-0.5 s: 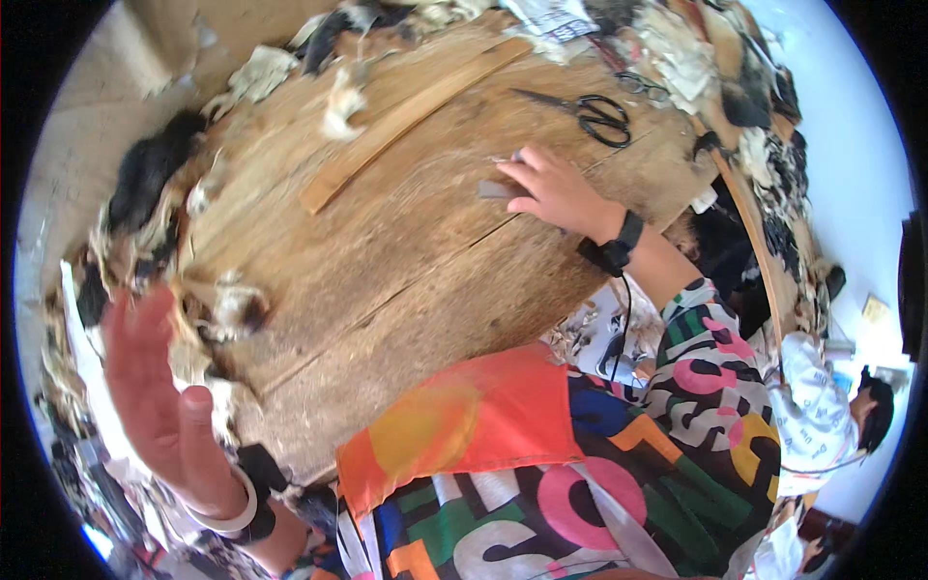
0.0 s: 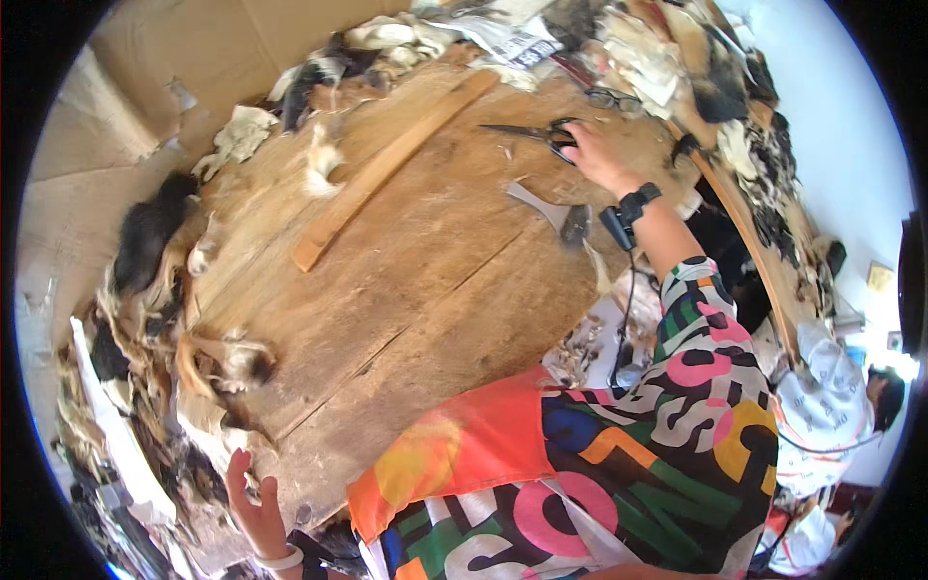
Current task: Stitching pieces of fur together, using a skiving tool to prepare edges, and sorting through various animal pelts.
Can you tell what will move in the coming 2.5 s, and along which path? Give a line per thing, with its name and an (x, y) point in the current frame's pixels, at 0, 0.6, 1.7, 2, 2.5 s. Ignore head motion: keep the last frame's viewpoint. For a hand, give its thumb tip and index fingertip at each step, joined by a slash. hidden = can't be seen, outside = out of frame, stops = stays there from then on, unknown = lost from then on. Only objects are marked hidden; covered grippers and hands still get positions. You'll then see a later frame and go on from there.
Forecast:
black-handled scissors: (548, 136) (605, 138) hidden hidden (587, 202)
long flat wooden stick: (389, 159) (389, 159) (405, 151) (400, 160) (400, 160)
cream-backed pelt with dark fur: (215, 428) (215, 428) (215, 428) (215, 428) (170, 400)
left hand: (269, 480)/(238, 451) (282, 491)/(238, 472) (301, 470)/(261, 448) (272, 448)/(214, 426) (146, 408)/(150, 405)
right hand: (563, 143)/(564, 129) (591, 136)/(590, 110) (384, 188)/(359, 171) (429, 254)/(386, 232) (460, 331)/(396, 301)

